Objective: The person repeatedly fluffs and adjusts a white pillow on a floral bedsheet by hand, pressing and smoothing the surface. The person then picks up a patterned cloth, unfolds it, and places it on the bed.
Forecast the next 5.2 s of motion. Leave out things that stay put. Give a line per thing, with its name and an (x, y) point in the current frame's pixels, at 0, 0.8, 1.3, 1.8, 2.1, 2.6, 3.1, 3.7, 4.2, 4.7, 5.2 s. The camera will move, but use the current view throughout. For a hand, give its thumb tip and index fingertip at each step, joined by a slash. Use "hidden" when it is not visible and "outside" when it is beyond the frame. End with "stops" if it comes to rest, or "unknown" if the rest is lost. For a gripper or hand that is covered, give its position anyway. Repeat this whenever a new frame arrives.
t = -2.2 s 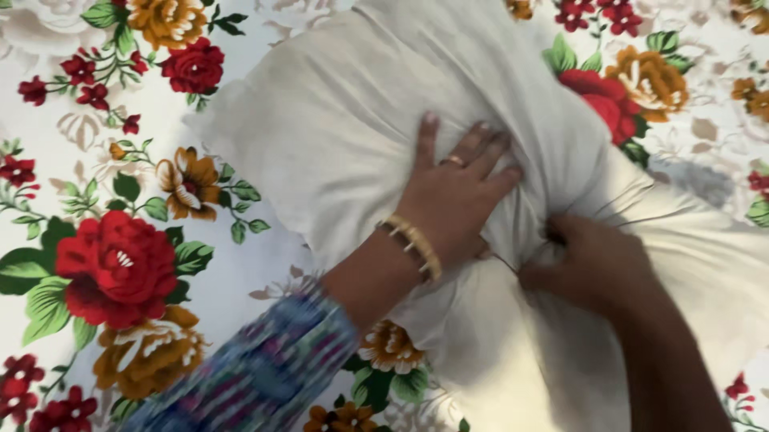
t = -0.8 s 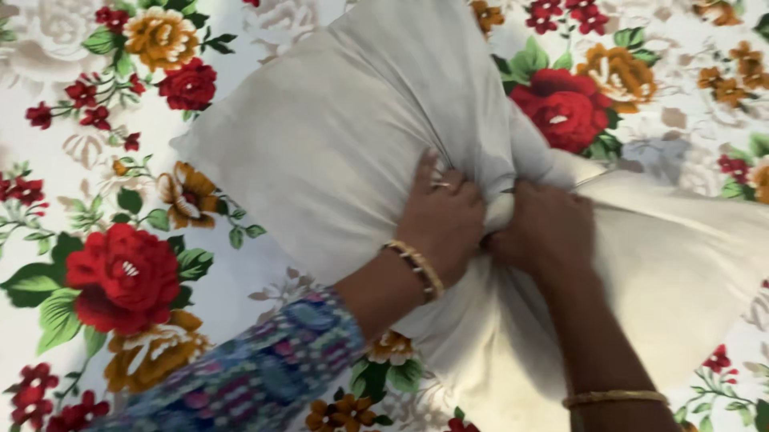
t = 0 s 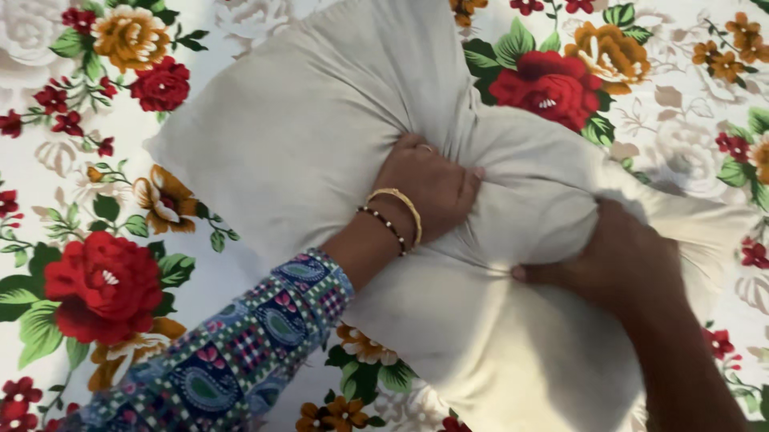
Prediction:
white pillow: (439, 204) (438, 199) (416, 195) (439, 196) (438, 199) (440, 200) (441, 196) (454, 186) (444, 180) (456, 182) (432, 187)
left hand: (478, 175)/(444, 194) (571, 199)/(540, 206) (532, 268)/(532, 255) (518, 298)/(519, 282) (534, 286)/(545, 258) (489, 299)/(496, 289) (489, 263)/(504, 245) (497, 311)/(517, 275) (490, 342)/(517, 283) (484, 332)/(498, 318) (510, 327)/(533, 284)
right hand: (525, 281)/(596, 214) (550, 350)/(638, 267) (513, 291)/(527, 279) (502, 375)/(567, 304) (501, 345)/(536, 271) (516, 355)/(552, 281) (524, 347)/(529, 278) (493, 353)/(550, 270) (501, 351)/(547, 307) (513, 359)/(559, 327) (521, 319)/(541, 288)

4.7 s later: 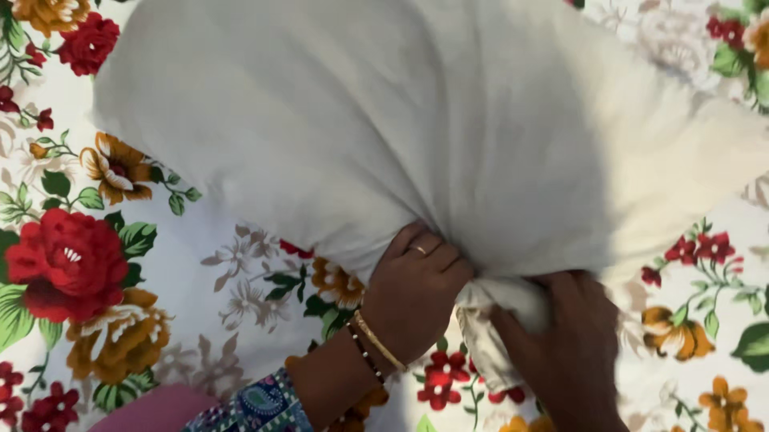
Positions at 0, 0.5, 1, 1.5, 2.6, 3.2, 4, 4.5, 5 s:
white pillow: (415, 126) (387, 135) (406, 147) (366, 147) (387, 152) (410, 169) (403, 179) (396, 165) (417, 165)
left hand: (457, 288)/(471, 272) (481, 281)/(502, 233) (485, 320)/(511, 219) (472, 127)/(448, 47) (461, 118)/(440, 112) (449, 184)/(437, 178) (430, 200)/(419, 184) (408, 224)/(441, 145) (442, 187)/(451, 177)
right hand: (492, 312)/(538, 274) (499, 269)/(519, 234) (582, 214)/(628, 175) (520, 207)/(588, 157) (551, 178)/(564, 151) (494, 193)/(496, 186) (428, 249)/(447, 240) (526, 181)/(545, 143) (486, 104)/(489, 133)

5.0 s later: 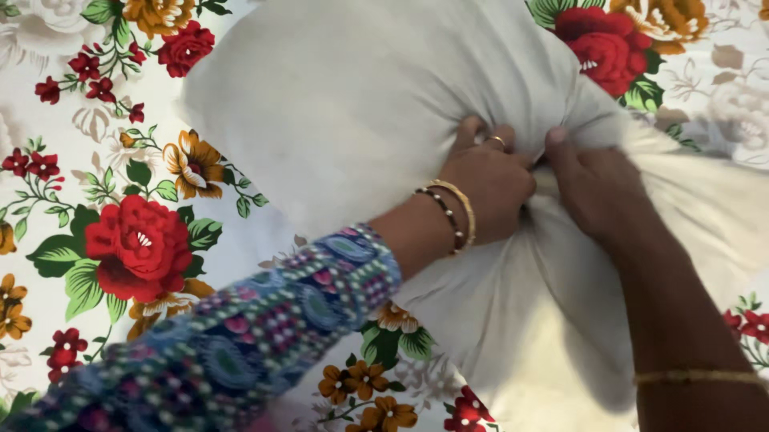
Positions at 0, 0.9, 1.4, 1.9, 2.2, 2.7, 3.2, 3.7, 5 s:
white pillow: (481, 186) (477, 212) (468, 205) (465, 197) (462, 192) (449, 198) (450, 198) (427, 203) (515, 163)
left hand: (504, 208)/(512, 201) (487, 184)/(512, 137) (421, 180)/(417, 135) (427, 246)/(438, 208) (431, 239)/(434, 202) (454, 238)/(442, 180) (452, 242)/(450, 202) (344, 172)/(265, 137) (443, 277)/(443, 154)
right hand: (557, 139)/(550, 166) (458, 270)/(495, 233) (503, 312)/(536, 237) (426, 319)/(467, 225) (435, 311)/(449, 244) (489, 209)/(488, 211) (472, 238)/(488, 201) (489, 167)/(574, 105) (440, 282)/(496, 190)

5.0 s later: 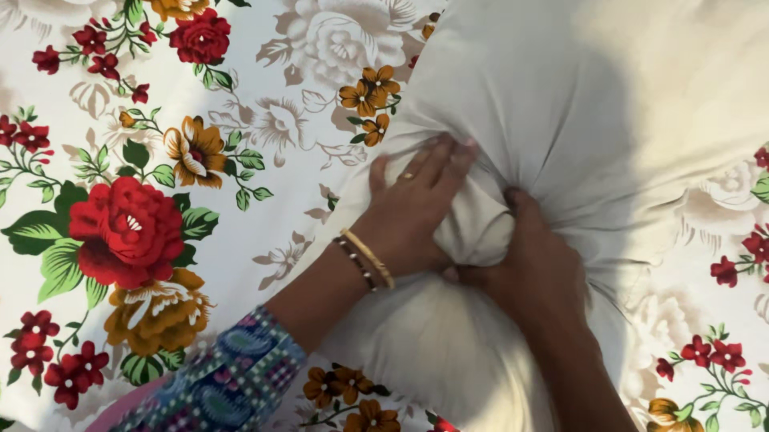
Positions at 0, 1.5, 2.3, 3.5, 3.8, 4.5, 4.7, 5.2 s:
white pillow: (541, 168) (506, 218) (502, 227) (490, 174) (462, 161) (421, 163) (423, 162) (412, 155)
left hand: (454, 277)/(467, 152) (413, 348)/(434, 322) (360, 301)/(379, 281) (405, 296)/(422, 266) (323, 218)/(336, 200) (313, 259)/(316, 199) (312, 243)/(319, 217) (312, 295)/(300, 211)
right hand: (450, 283)/(516, 194) (429, 411)/(452, 312) (385, 356)/(403, 289) (430, 320)/(459, 292) (331, 282)/(379, 243) (349, 260)/(349, 217) (340, 284)/(348, 223) (348, 239)/(346, 202)

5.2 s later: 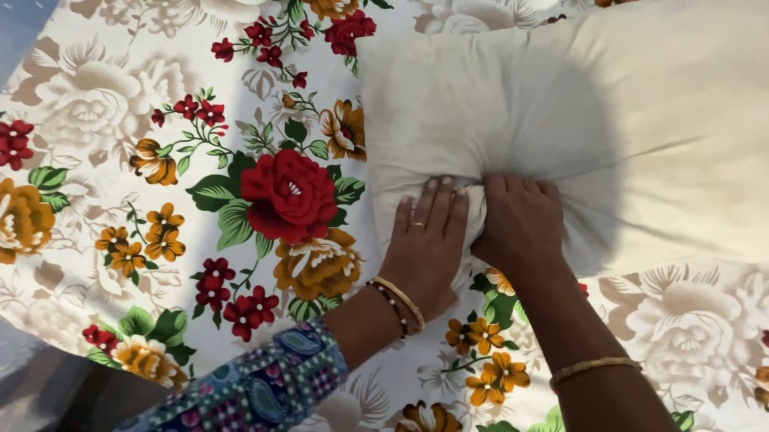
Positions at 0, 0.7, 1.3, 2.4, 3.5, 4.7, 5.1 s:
white pillow: (577, 144) (562, 159) (577, 173) (583, 186) (567, 202) (569, 208) (552, 201)
left hand: (448, 272)/(459, 190) (399, 200)/(417, 145) (474, 192)/(483, 158) (537, 221)/(524, 181) (539, 238)/(544, 185) (538, 127)/(532, 66) (599, 140)/(601, 93)
right hand: (482, 222)/(485, 187) (500, 260)/(509, 154) (508, 218)/(516, 202) (569, 264)/(570, 210) (566, 209)/(587, 165) (718, 201)/(766, 152) (660, 158)/(692, 116)

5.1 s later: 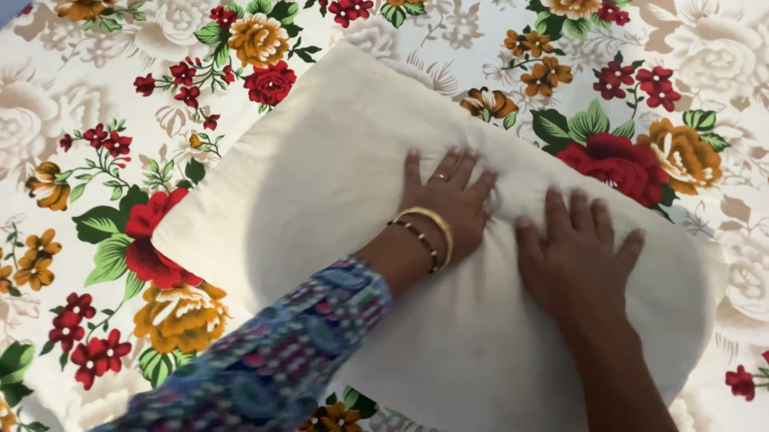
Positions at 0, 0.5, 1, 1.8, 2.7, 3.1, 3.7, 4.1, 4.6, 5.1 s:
white pillow: (445, 252) (455, 247) (448, 242) (452, 255) (469, 253) (453, 250) (434, 278) outside hidden hidden
left hand: (481, 201)/(488, 159) (453, 231)/(456, 212) (458, 236)/(468, 205) (566, 300)/(576, 252) (526, 313)/(536, 256) (412, 393)/(482, 331) (456, 416)/(512, 358) outside unknown
right hand: (532, 222)/(566, 188) (507, 238)/(554, 195) (467, 283)/(538, 205) (585, 293)/(634, 260) (514, 357)/(594, 314) outside/(543, 371) (514, 407)/(535, 373) unknown

